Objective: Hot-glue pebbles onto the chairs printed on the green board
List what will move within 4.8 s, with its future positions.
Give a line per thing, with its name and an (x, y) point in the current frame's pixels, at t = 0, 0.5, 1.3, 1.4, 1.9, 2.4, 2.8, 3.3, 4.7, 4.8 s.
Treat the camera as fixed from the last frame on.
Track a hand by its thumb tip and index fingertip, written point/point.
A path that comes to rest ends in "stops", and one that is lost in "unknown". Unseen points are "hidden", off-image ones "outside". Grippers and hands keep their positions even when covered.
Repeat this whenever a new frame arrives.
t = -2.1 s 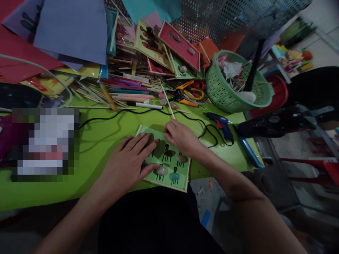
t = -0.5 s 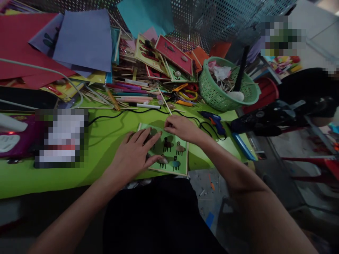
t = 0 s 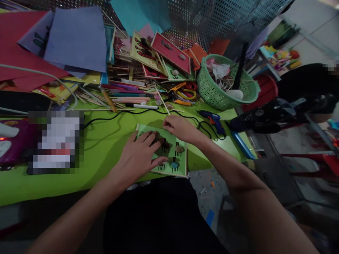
green board with pebble chairs: (160, 150) (160, 150) (163, 149) (164, 149) (166, 148) (168, 150) (168, 148) stops
left hand: (165, 156)/(163, 141) (161, 151)/(162, 138) (179, 131)/(176, 133) (178, 131)/(176, 134) (178, 132)/(175, 134) (179, 131)/(175, 132) (178, 131)/(175, 132) (177, 129)/(175, 131) (185, 145)/(191, 150) (184, 143)/(191, 145)
right hand: (165, 126)/(165, 129) (213, 151)/(213, 152) (190, 155)/(183, 149) (191, 156)/(183, 149) (191, 156)/(184, 148) (192, 157)/(184, 148) (191, 158)/(184, 147) stops

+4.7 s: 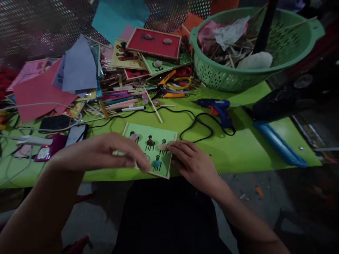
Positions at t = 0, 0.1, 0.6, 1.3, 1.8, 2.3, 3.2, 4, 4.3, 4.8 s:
left hand: (138, 151)/(149, 155) (141, 148)/(153, 149) (166, 128)/(165, 131) (166, 129)/(164, 130) (165, 128)/(164, 130) (166, 127)/(164, 129) (160, 130)/(162, 133) (164, 127)/(163, 128) (164, 127)/(164, 128) (161, 129)/(162, 133)

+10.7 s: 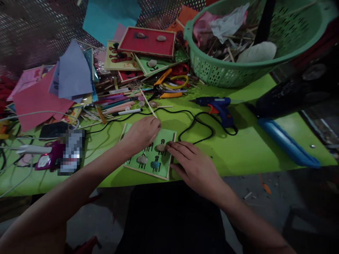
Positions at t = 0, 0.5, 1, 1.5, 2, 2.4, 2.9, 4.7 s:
left hand: (159, 127)/(157, 129) (157, 126)/(157, 127) (151, 125)/(152, 126) (151, 128)/(154, 128) (152, 127)/(153, 128) (152, 125)/(154, 126) (103, 155)/(108, 150) unknown
right hand: (172, 164)/(166, 148) (172, 163)/(165, 149) (172, 163)/(165, 148) (172, 163)/(165, 149) (172, 163)/(165, 148) (174, 165)/(165, 150) (173, 167)/(165, 148) (140, 129)/(142, 126)

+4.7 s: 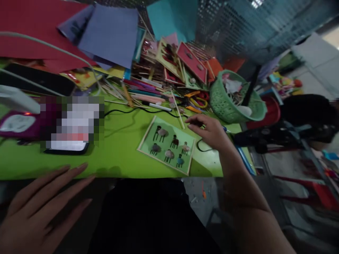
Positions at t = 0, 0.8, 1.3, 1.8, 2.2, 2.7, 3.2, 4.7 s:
right hand: (188, 126)/(185, 124) (182, 129)/(184, 131) (183, 128)/(184, 130) (184, 129)/(184, 130) (184, 131)/(184, 131) (186, 131)/(184, 132) (186, 131)/(183, 132) (187, 133)/(186, 133)

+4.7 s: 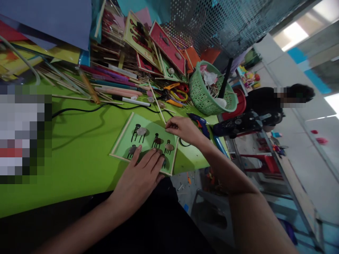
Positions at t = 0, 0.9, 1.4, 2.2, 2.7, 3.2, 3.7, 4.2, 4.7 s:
left hand: (162, 170)/(165, 158) (162, 170)/(165, 158) (163, 170)/(164, 158) (162, 170)/(165, 157) (162, 170)/(165, 157) (162, 169)/(165, 157) (168, 163)/(169, 145) (167, 150)/(162, 137) (166, 153)/(161, 136)
right hand: (168, 130)/(167, 130) (167, 128)/(166, 131) (169, 127)/(168, 129) (170, 125)/(171, 127) (171, 124)/(171, 125) (171, 121)/(172, 122) (167, 122)/(164, 119) (165, 127)/(164, 130) (164, 124)/(164, 126)

